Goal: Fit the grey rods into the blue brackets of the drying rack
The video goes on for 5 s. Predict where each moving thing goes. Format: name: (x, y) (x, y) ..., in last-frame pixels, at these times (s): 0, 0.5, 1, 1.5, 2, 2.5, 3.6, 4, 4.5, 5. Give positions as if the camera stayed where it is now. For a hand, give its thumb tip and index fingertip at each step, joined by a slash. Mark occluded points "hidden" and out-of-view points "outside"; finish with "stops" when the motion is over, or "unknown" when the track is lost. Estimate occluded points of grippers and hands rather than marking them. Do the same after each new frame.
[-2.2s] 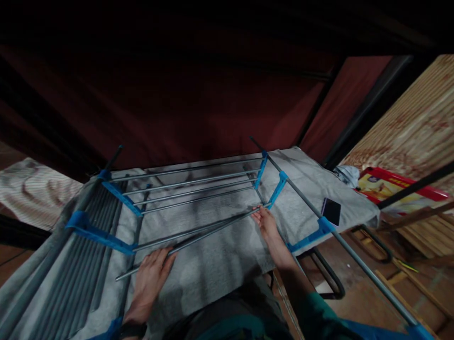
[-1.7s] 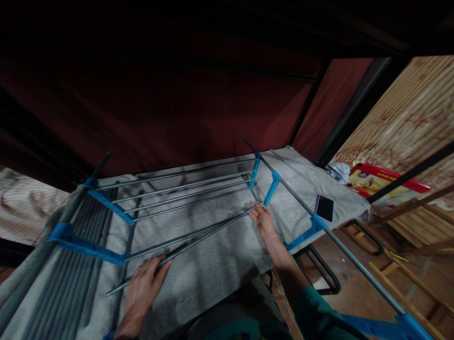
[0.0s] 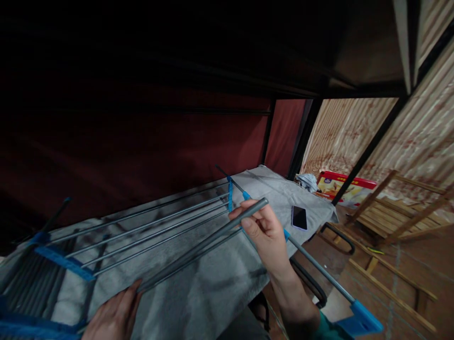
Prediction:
grey metal rod: (195, 251) (222, 231) (203, 248) (183, 264) (189, 281) (200, 277) (190, 283) (170, 295) (171, 291) (171, 289)
left hand: (143, 298)/(146, 282) (162, 294)/(165, 282) (132, 320)/(147, 294) (115, 334)/(133, 305) (156, 305)/(162, 300) (174, 301)/(170, 298) (157, 315)/(157, 311) (152, 316)/(152, 312) (157, 309)/(155, 306) (158, 307)/(156, 304)
right hand: (244, 220)/(241, 207) (238, 213)/(239, 210) (226, 227)/(232, 226) (220, 238)/(223, 234) unknown

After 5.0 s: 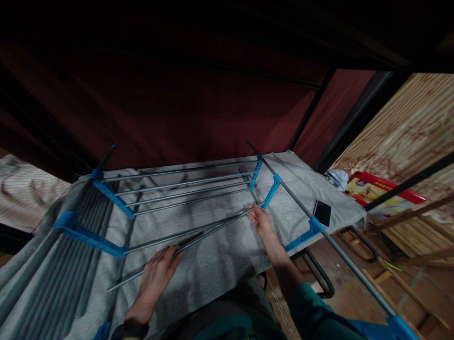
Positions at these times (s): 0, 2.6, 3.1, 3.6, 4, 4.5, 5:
grey metal rod: (193, 243) (200, 221) (200, 216) (201, 215) stops
left hand: (182, 253)/(180, 250) (177, 231)/(183, 221) (177, 224)/(184, 214) (177, 223)/(184, 213) (179, 223)/(184, 214) (139, 239)/(133, 234) (110, 232)/(107, 232)

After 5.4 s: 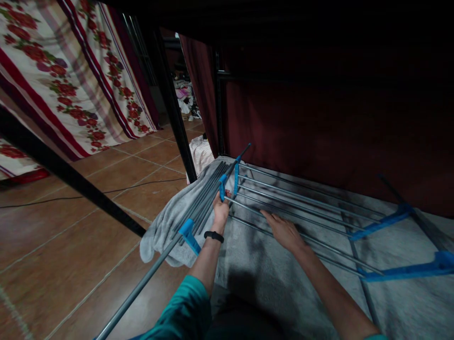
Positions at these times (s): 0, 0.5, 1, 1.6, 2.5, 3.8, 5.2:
left hand: (230, 195)/(228, 194) (231, 198)/(229, 198) (230, 202)/(228, 199) (229, 207)/(229, 203) (230, 209)/(230, 205) stops
right hand: (273, 226)/(261, 212) (272, 227)/(259, 216) (245, 218)/(237, 209) (227, 210)/(224, 210) (229, 209)/(225, 205) (230, 212)/(226, 211) (231, 213)/(228, 206)

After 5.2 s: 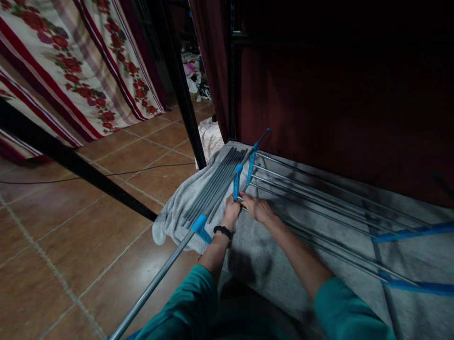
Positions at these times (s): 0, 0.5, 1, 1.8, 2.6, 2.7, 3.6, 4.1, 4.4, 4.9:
grey metal rod: (312, 234) (312, 235) (313, 233) (292, 223) stops
left hand: (240, 202)/(243, 197) (240, 202)/(242, 197) (240, 202)/(242, 196) (240, 199)/(238, 195) (256, 212)/(254, 206) (272, 207)/(271, 200) (319, 178)/(317, 176) (322, 177)/(328, 175) (318, 178)/(326, 175) (318, 179)/(327, 177)
right hand: (242, 204)/(238, 195) (241, 204)/(238, 199) (240, 203)/(238, 198) (331, 259)/(329, 243) (404, 280)/(411, 274) (400, 264)/(410, 255) unknown

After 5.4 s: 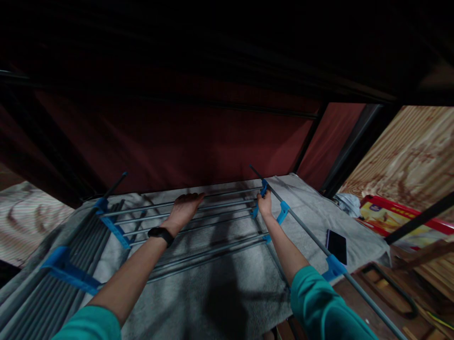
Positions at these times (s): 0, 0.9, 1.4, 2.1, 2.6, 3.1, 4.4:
left hand: (199, 202)/(206, 196) (197, 203)/(207, 195) (197, 203)/(208, 196) (194, 201)/(197, 200) unknown
right hand: (259, 194)/(261, 188) (259, 195)/(261, 191) (259, 195)/(261, 191) (230, 199)/(225, 187) (220, 198)/(214, 195) (219, 199)/(215, 196) (214, 201)/(214, 194)

